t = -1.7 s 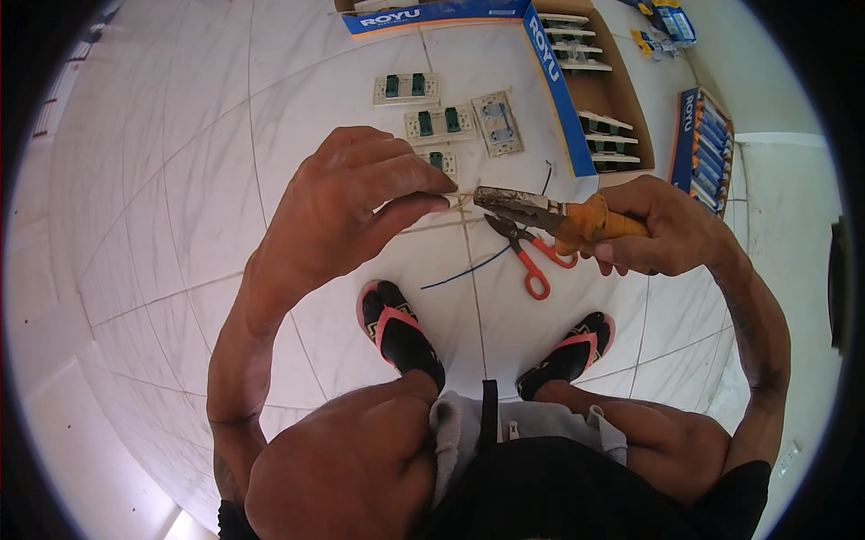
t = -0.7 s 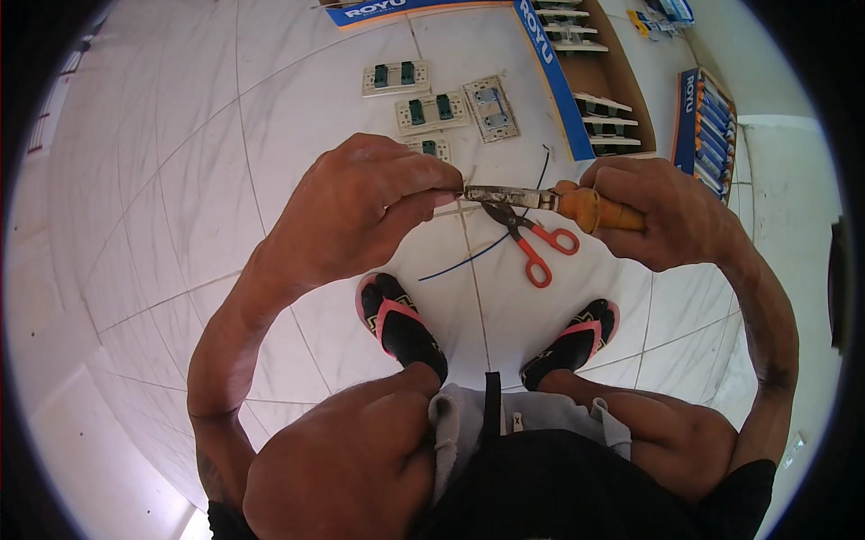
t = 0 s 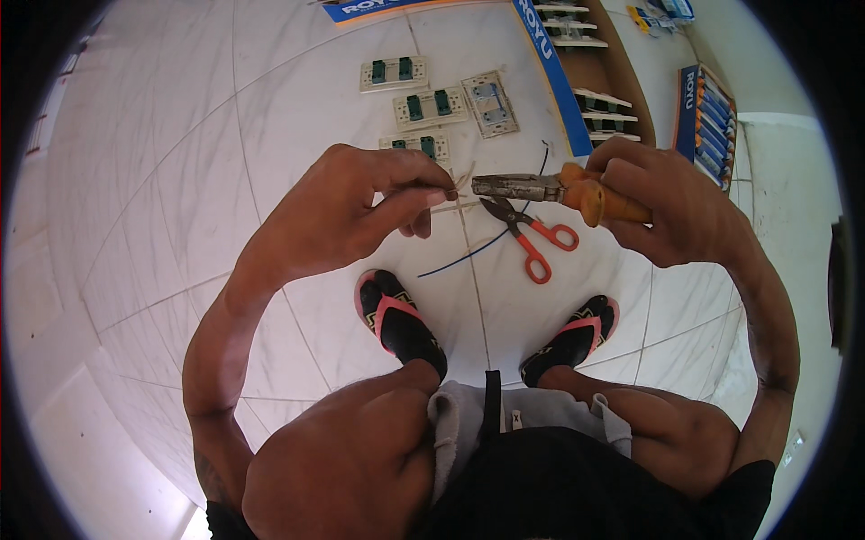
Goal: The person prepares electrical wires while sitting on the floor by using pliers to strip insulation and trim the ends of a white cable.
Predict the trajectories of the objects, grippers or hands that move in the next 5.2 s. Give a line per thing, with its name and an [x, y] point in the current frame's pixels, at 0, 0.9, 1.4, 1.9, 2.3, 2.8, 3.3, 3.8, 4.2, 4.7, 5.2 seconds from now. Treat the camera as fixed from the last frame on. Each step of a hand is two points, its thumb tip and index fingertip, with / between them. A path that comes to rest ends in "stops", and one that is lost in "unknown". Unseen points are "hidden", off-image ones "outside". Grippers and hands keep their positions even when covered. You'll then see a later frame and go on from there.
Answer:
orange-handled pliers: [568, 190] [561, 207] [524, 224] [543, 195] [557, 156] [578, 58] [534, 67] [511, 64] [508, 77] [506, 82] [565, 146]
short white wire piece: [449, 193] [456, 186] [432, 230] [436, 202] [406, 92] [506, 111] [499, 117] [479, 118] [484, 120] [517, 131] [448, 122]
left hand: [436, 197]/[443, 199] [435, 198]/[446, 183] [424, 235]/[432, 244] [434, 218]/[439, 229] [394, 103]/[398, 91] [468, 103]/[479, 97] [442, 107]/[468, 104] [418, 110]/[451, 104] [417, 105]/[448, 101] [488, 151]/[510, 122] [435, 130]/[443, 113]
right hand: [618, 221]/[618, 198] [599, 243]/[607, 225] [570, 254]/[567, 220] [586, 231]/[586, 204] [591, 204]/[582, 182] [587, 105]/[561, 94] [555, 129]/[545, 125] [535, 127]/[532, 121] [541, 138]/[532, 129] [543, 146]/[538, 147] [611, 199]/[575, 163]

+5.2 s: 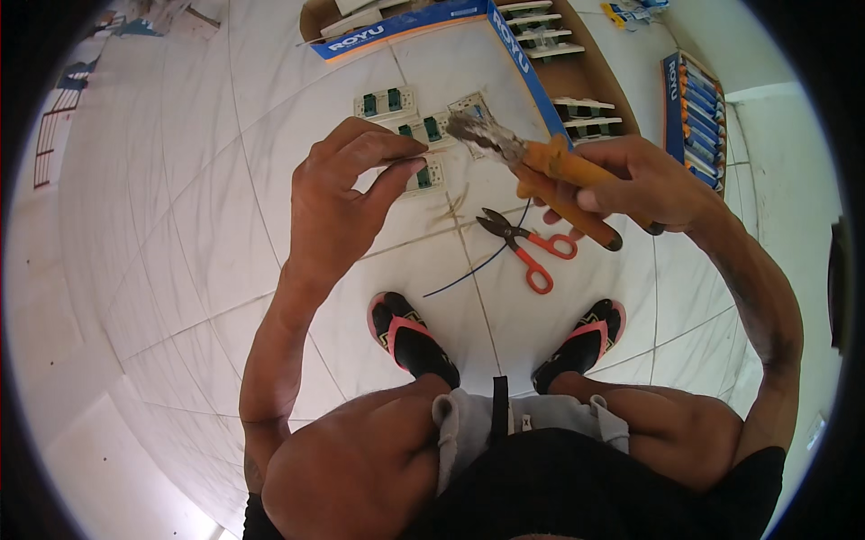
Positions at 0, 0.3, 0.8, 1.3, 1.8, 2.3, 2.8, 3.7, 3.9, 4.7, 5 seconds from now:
orange-handled pliers: [535, 162] [544, 197] [536, 200] [538, 206] [540, 204] [536, 192] [539, 201] [543, 217] [540, 219] [535, 220] [531, 208]
short white wire piece: [420, 157] [424, 166] [428, 178] [426, 184] [428, 184] [432, 197] [436, 199] [431, 194] [430, 197] [431, 209] [431, 219]
left hand: [410, 165]/[414, 149] [411, 177]/[418, 158] [409, 188]/[419, 172] [404, 192]/[418, 174] [407, 192]/[419, 179] [419, 204]/[423, 203] [418, 203]/[427, 193] [406, 201]/[415, 190] [411, 205]/[418, 192] [411, 213]/[423, 207] [417, 225]/[428, 220]
right hand: [581, 208]/[550, 176] [597, 240]/[567, 214] [592, 242]/[559, 211] [588, 240]/[559, 221] [583, 241]/[559, 226] [580, 220]/[577, 195] [589, 233]/[584, 207] [592, 250]/[580, 228] [590, 253]/[570, 233] [587, 254]/[579, 224] [581, 220]/[582, 204]

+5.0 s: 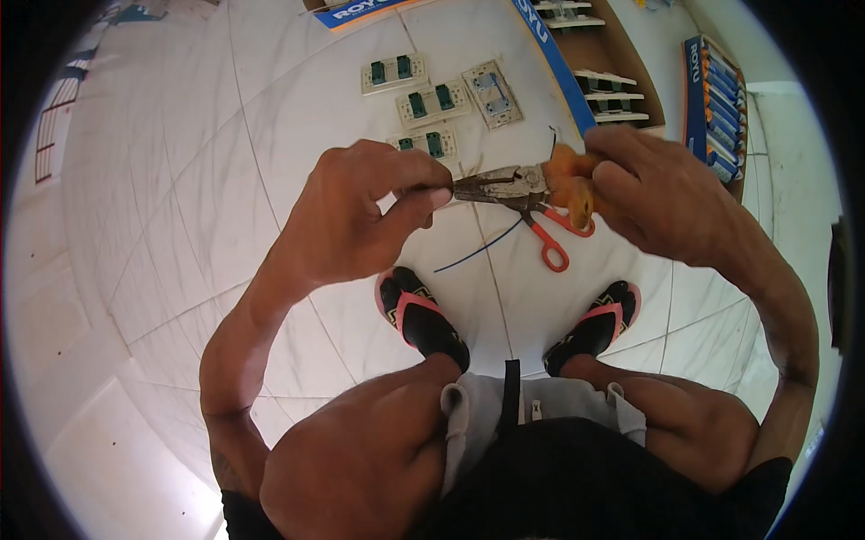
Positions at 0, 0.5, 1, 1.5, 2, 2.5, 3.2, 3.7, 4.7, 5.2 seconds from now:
orange-handled pliers: [554, 182] [559, 180] [567, 172] [567, 164] [557, 203] [559, 202] [556, 197] [557, 178] [560, 161] [561, 157]
short white wire piece: [446, 190] [453, 208] [466, 198] [453, 176] [449, 171] [447, 170] [445, 178] [445, 189] [441, 172] [440, 172]
left hand: [431, 196]/[442, 191] [446, 216]/[455, 213] [451, 205]/[459, 205] [441, 183]/[450, 187] [433, 178]/[441, 164] [434, 181]/[440, 165] [430, 185]/[442, 179] [432, 191]/[440, 190] [435, 176]/[440, 173] [433, 174]/[441, 172]
right hand: [606, 199]/[609, 181] [603, 185]/[608, 177] [610, 168]/[620, 167] [612, 189]/[613, 169] [603, 245]/[594, 222] [603, 248]/[578, 222] [600, 237]/[602, 204] [602, 193]/[606, 173] [611, 181]/[618, 160] [610, 177]/[615, 156]

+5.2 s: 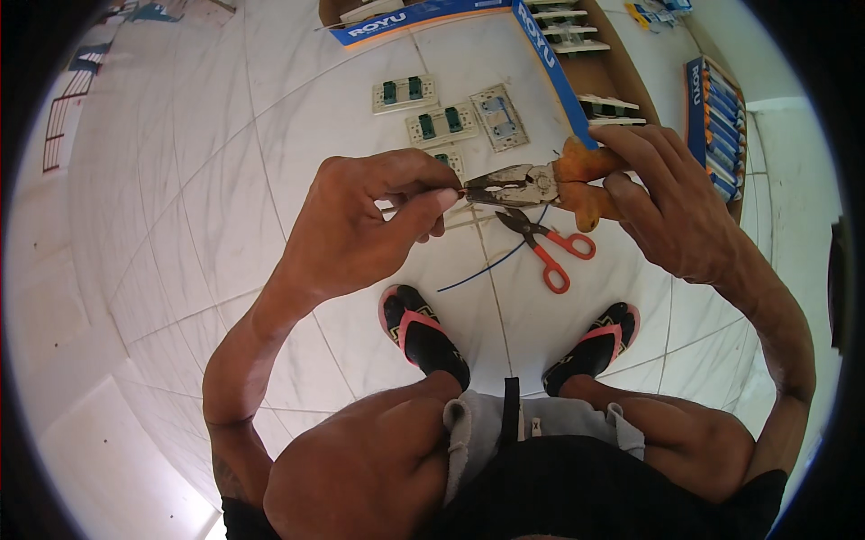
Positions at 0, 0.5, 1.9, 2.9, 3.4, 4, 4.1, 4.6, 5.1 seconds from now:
orange-handled pliers: [565, 182] [563, 178] [576, 171] [566, 171] [565, 216] [538, 197] [538, 191] [534, 180] [536, 184]
short white wire piece: [451, 194] [432, 190] [474, 175] [454, 155] [443, 216] [458, 201] [454, 198] [433, 206] [428, 213]
left hand: [444, 197]/[452, 194] [442, 195]/[450, 195] [451, 191]/[460, 186] [424, 158]/[445, 159] [433, 217]/[432, 211] [454, 197]/[457, 192] [451, 194]/[453, 191] [420, 192]/[423, 193] [417, 211]/[418, 213]
right hand: [611, 202]/[616, 181] [614, 196]/[610, 175] [619, 181]/[629, 168] [620, 221]/[609, 180] [596, 243]/[598, 222] [561, 220]/[559, 195] [561, 215]/[557, 191] [553, 200]/[550, 177] [566, 272]/[562, 240]

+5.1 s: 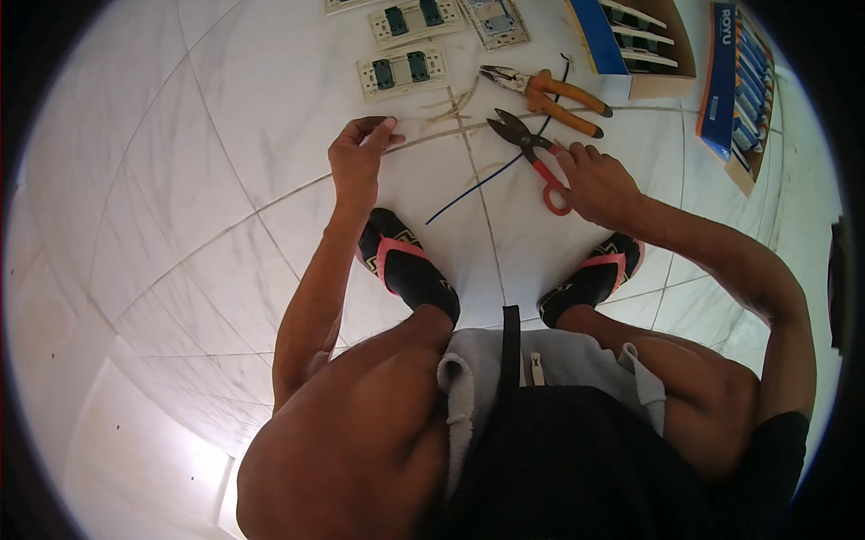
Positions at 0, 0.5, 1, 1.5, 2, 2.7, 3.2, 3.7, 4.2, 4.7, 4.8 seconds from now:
red-handled tin snips: [541, 154] [541, 154] [541, 154] [541, 154] [541, 154] [541, 153] [540, 164] [575, 187] [563, 192] [558, 197] [556, 200]
short white wire piece: [449, 132] [449, 132] [451, 130] [399, 132] [397, 124] [409, 119] [392, 136] [448, 144] [490, 157] [514, 159] [511, 163]
left hand: [389, 121]/[390, 123] [375, 137]/[359, 131] [442, 126]/[435, 120] [390, 142]/[387, 138] [394, 132]/[389, 130] [407, 127]/[402, 125] [397, 137]/[394, 132] [448, 144]/[451, 143] [479, 163]/[481, 153] [481, 170]/[488, 157] [477, 176]/[484, 162]
right hand: [568, 191]/[564, 154] [567, 193]/[566, 146] [568, 194]/[567, 145] [563, 195]/[565, 142] [581, 187]/[566, 141] [568, 198]/[567, 143] [568, 208]/[570, 173] [605, 263]/[602, 193] [562, 271]/[576, 182] [554, 280]/[567, 194] [555, 286]/[566, 197]

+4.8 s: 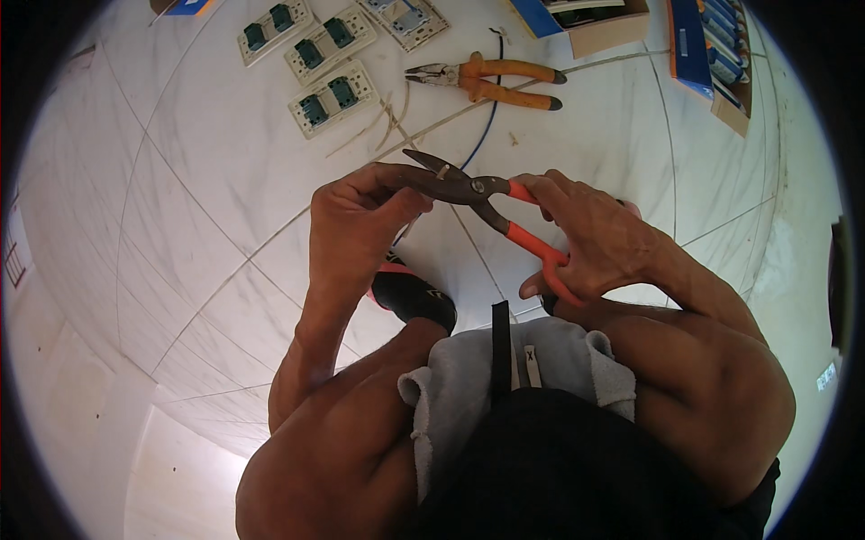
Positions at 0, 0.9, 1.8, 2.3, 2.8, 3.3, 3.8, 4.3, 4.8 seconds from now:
red-handled tin snips: [503, 205] [500, 207] [498, 210] [495, 211] [491, 214] [491, 214] [491, 215] [493, 219] [493, 236]
short white wire piece: [435, 185] [435, 186] [434, 187] [434, 185] [429, 189] [430, 188] [426, 190] [432, 198] [435, 216]
left hand: [418, 197]/[424, 179] [418, 202]/[427, 185] [422, 201]/[429, 185] [427, 201]/[430, 185] [418, 205]/[423, 191] [412, 208]/[419, 194] [413, 203]/[429, 193] [421, 209]/[440, 205] [425, 219]/[442, 226]
right hand: [526, 291]/[527, 189] [528, 281]/[527, 194] [520, 292]/[523, 197] [539, 262]/[522, 197] [534, 268]/[519, 197] [534, 268]/[518, 203] [538, 266]/[516, 198] [538, 267]/[518, 204] [534, 310]/[515, 248]

